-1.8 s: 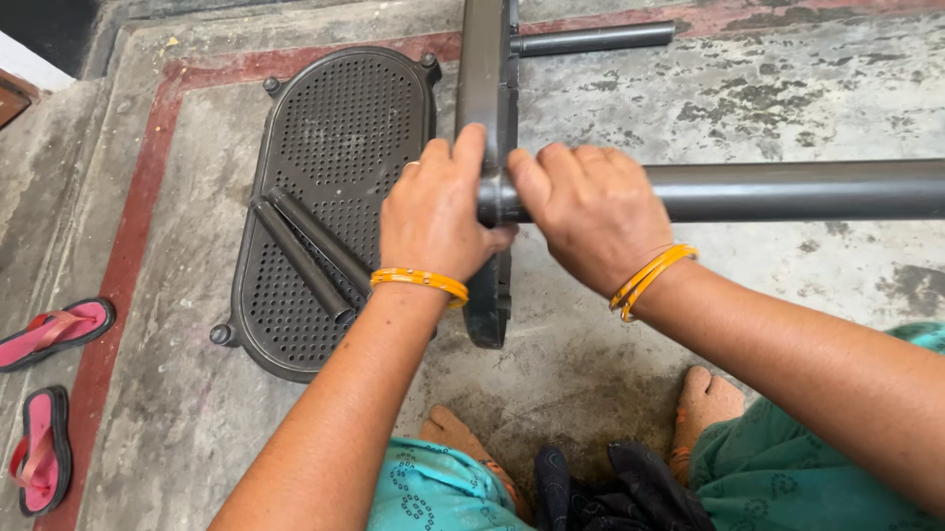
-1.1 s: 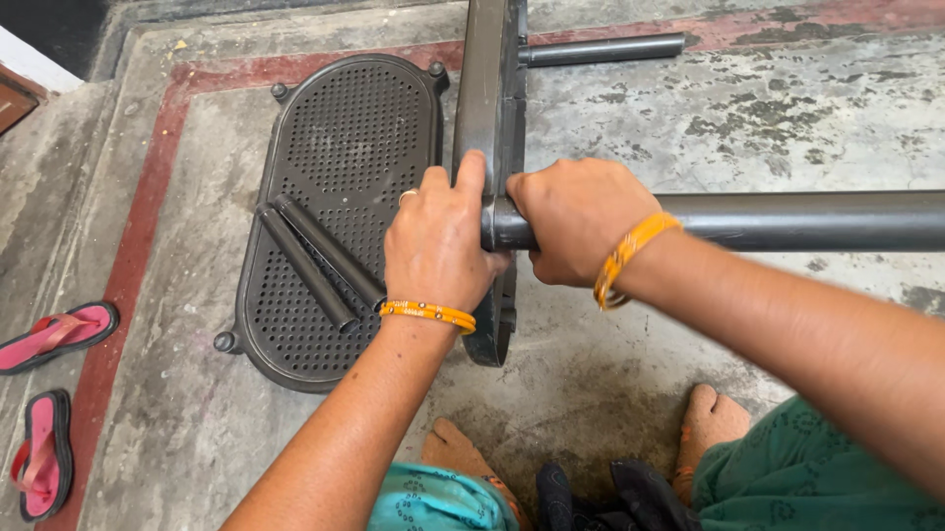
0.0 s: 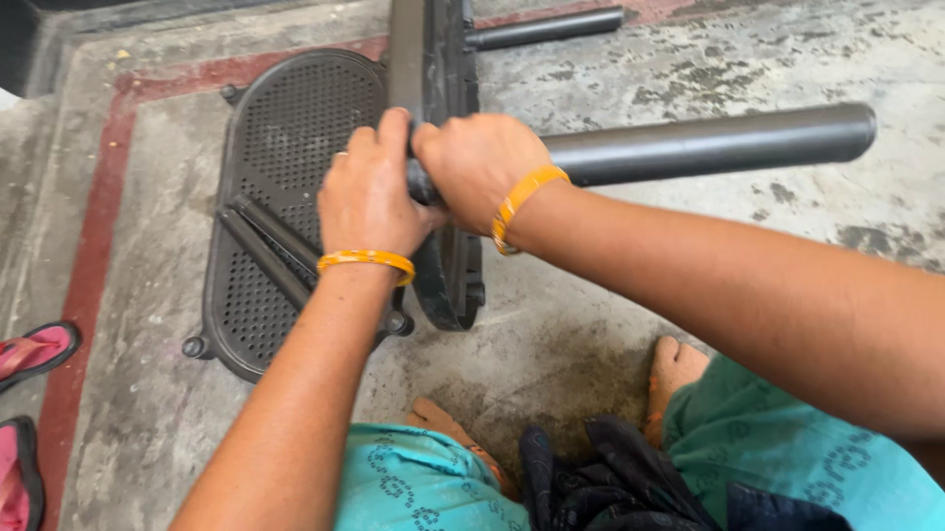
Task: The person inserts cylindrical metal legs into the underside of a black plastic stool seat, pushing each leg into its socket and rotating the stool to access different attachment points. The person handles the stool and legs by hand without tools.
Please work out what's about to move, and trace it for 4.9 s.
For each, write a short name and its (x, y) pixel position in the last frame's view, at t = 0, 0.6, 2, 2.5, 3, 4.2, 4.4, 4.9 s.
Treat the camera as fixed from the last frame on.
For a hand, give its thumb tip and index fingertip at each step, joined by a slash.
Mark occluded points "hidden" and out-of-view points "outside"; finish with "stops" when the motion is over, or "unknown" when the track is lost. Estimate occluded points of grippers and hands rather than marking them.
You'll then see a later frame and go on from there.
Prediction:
black plastic stool seat: (431, 125) (445, 107) (427, 135) (433, 140) (425, 135) (433, 84) (433, 84) (448, 68)
grey cylindrical stool leg: (283, 240) (283, 240) (283, 240) (283, 240) (299, 247) outside outside outside
left hand: (446, 215)/(401, 123) (451, 215)/(384, 75) (391, 259)/(371, 208) (358, 291)/(361, 284) (345, 302)/(361, 297) (277, 85)/(293, 57) (336, 88)/(342, 59) (438, 93)/(390, 52)
right hand: (445, 202)/(444, 159) (459, 228)/(447, 107) (324, 185)/(340, 129) (354, 223)/(345, 178) (342, 227)/(330, 170) outside outside outside

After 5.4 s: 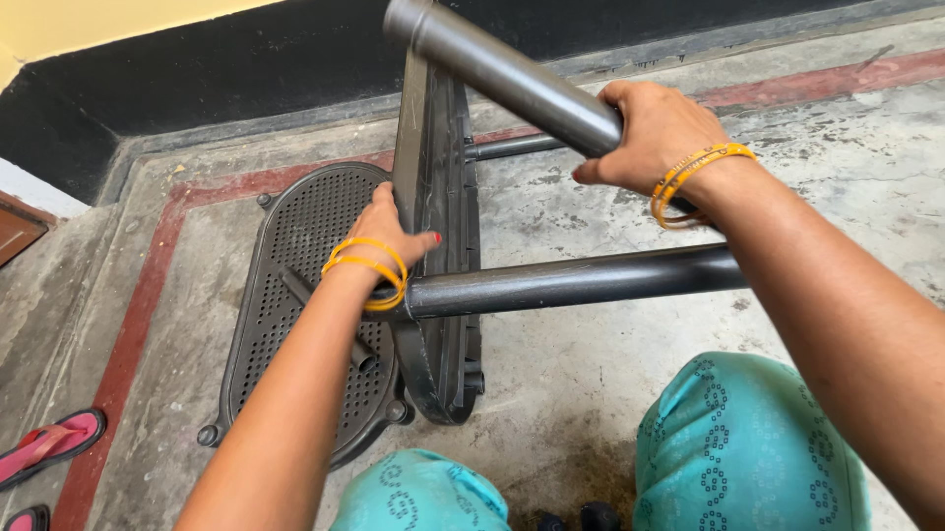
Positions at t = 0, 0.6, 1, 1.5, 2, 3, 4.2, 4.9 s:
black plastic stool seat: (436, 221) (436, 216) (432, 226) (432, 230) (414, 222) (349, 56) (401, 20) outside
grey cylindrical stool leg: (605, 280) (605, 280) (605, 280) (605, 280) (461, 396) (555, 326) (515, 401) (542, 350)
grey cylindrical stool leg: (561, 111) (532, 137) (476, 84) (403, 53) (389, 21) outside outside outside
left hand: (434, 243)/(381, 182) (419, 246)/(385, 217) (402, 294)/(363, 241) (413, 294)/(365, 254) (396, 228)/(364, 202) (350, 119)/(352, 111) outside outside
right hand: (579, 180)/(596, 114) (535, 191)/(554, 155) (448, 111)/(461, 112) (383, 97)/(403, 87) (375, 76)/(393, 62) (353, 40)/outside (300, 106)/(346, 34) (328, 89)/outside

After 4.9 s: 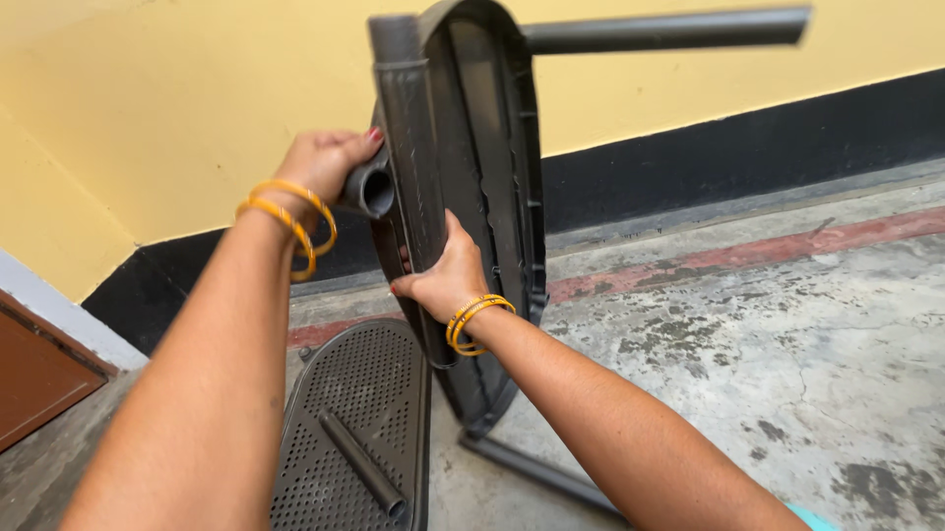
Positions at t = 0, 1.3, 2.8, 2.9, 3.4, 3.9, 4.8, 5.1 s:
black plastic stool seat: (475, 214) (464, 214) (472, 236) (474, 253) (413, 405) (413, 425) (453, 435) (474, 411)
grey cylindrical stool leg: (549, 478) (593, 394) (265, 433) (237, 427) (162, 481) hidden hidden hidden
grey cylindrical stool leg: (419, 199) (424, 266) (554, 81) (596, 97) (583, 272) (610, 322) (621, 339) (659, 358)
left hand: (377, 138)/(384, 153) (392, 234)/(391, 250) (402, 283)/(393, 252) (400, 278)/(398, 246) (386, 370)/(399, 337) (438, 374)/(412, 334) (505, 342)/(488, 315) (514, 329)/(495, 315)
right hand: (396, 285)/(419, 228) (436, 335)/(451, 299) (500, 106)/(573, 53) (537, 127)/(610, 84) (540, 300)/(575, 281) (596, 358)/(609, 342) (633, 378)/(625, 349) (638, 381)/(656, 367)

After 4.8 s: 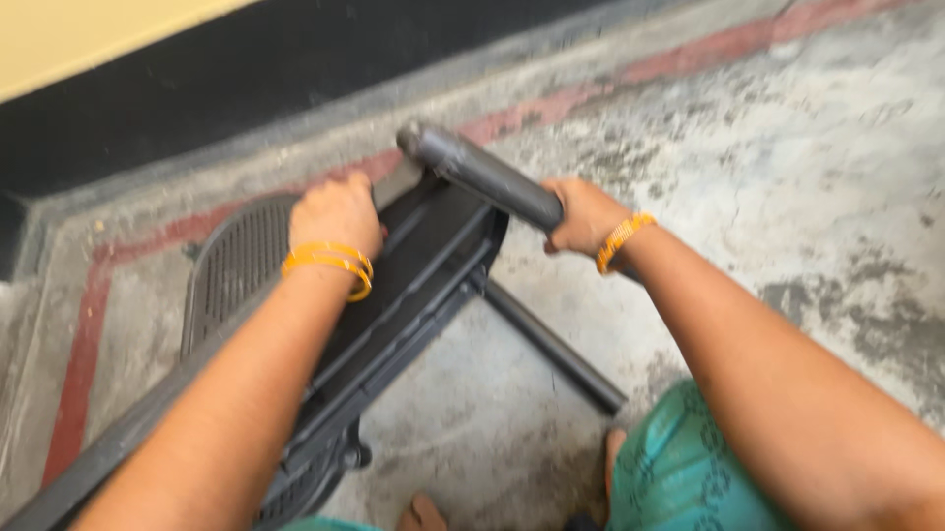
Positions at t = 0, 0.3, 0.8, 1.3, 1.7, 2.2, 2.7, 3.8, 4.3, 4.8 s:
black plastic stool seat: (332, 354) (354, 321) (346, 319) (353, 311) (350, 315) (276, 348) (235, 453) (330, 369) (341, 355) (341, 358)
grey cylindrical stool leg: (532, 202) (576, 222) (574, 219) (572, 232) (585, 248) (558, 225) (569, 200) (567, 250) (585, 260) (586, 264)
left hand: (383, 228)/(354, 195) (392, 209)/(362, 194) (439, 160)/(401, 151) (426, 172)/(406, 155) (429, 171)/(410, 155) (238, 321)/(212, 302) (210, 379)/(178, 371) (363, 253)/(322, 223) (356, 233)/(353, 221) (358, 235)/(357, 224)
right hand: (546, 250)/(538, 213) (549, 257)/(574, 232) (522, 233)/(567, 228) (515, 239)/(563, 223) (510, 231)/(540, 188) (486, 221)/(518, 181) (494, 225)/(518, 164) (467, 207)/(470, 190) (488, 235)/(481, 202) (474, 210)/(472, 194)

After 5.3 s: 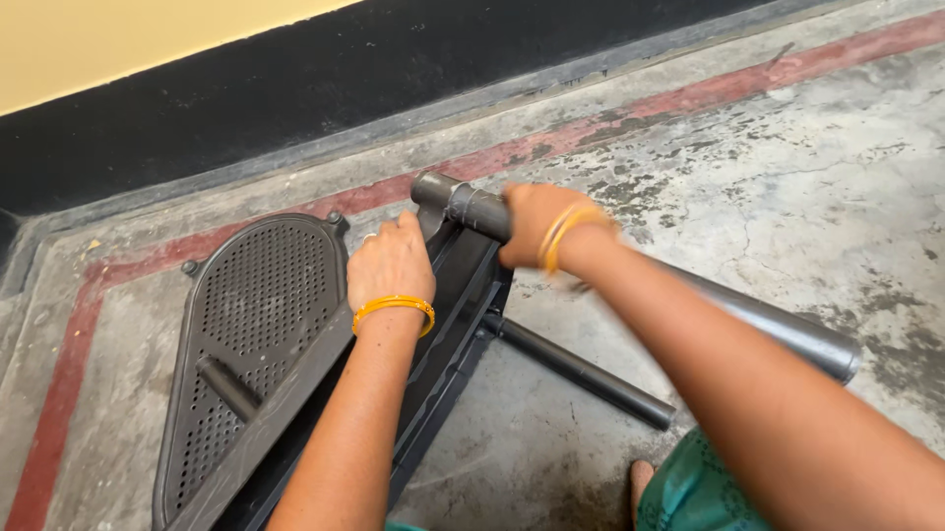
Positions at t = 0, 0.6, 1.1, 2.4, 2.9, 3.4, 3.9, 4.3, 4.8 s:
black plastic stool seat: (376, 383) (371, 385) (366, 389) (360, 386) stops
left hand: (407, 246)/(403, 235) (409, 246)/(406, 222) (407, 244)/(404, 222) (410, 243)/(407, 221) (408, 244)/(405, 223) (404, 244)/(401, 216) (404, 243)/(403, 216) (403, 246)/(401, 220) (403, 244)/(400, 211)
right hand: (510, 246)/(515, 221) (514, 249)/(511, 212) (503, 224)/(503, 204) (505, 232)/(509, 209) (503, 216)/(504, 202) (493, 218)/(487, 177) (503, 237)/(506, 207) (504, 234)/(507, 205) (496, 204)/(497, 188)

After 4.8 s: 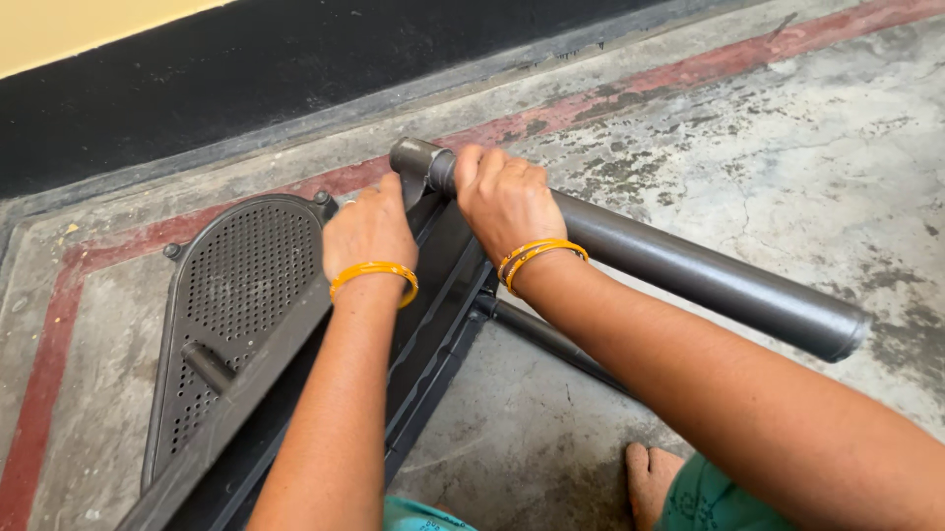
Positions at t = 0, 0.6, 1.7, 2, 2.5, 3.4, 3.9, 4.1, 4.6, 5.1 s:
right hand: (488, 173)/(488, 156) (487, 185)/(483, 154) (494, 215)/(496, 181) (492, 190)/(491, 167) (480, 184)/(478, 148) (502, 214)/(499, 186) (479, 172)/(481, 160) (492, 218)/(494, 185) (495, 192)/(493, 170) (476, 181)/(474, 141)

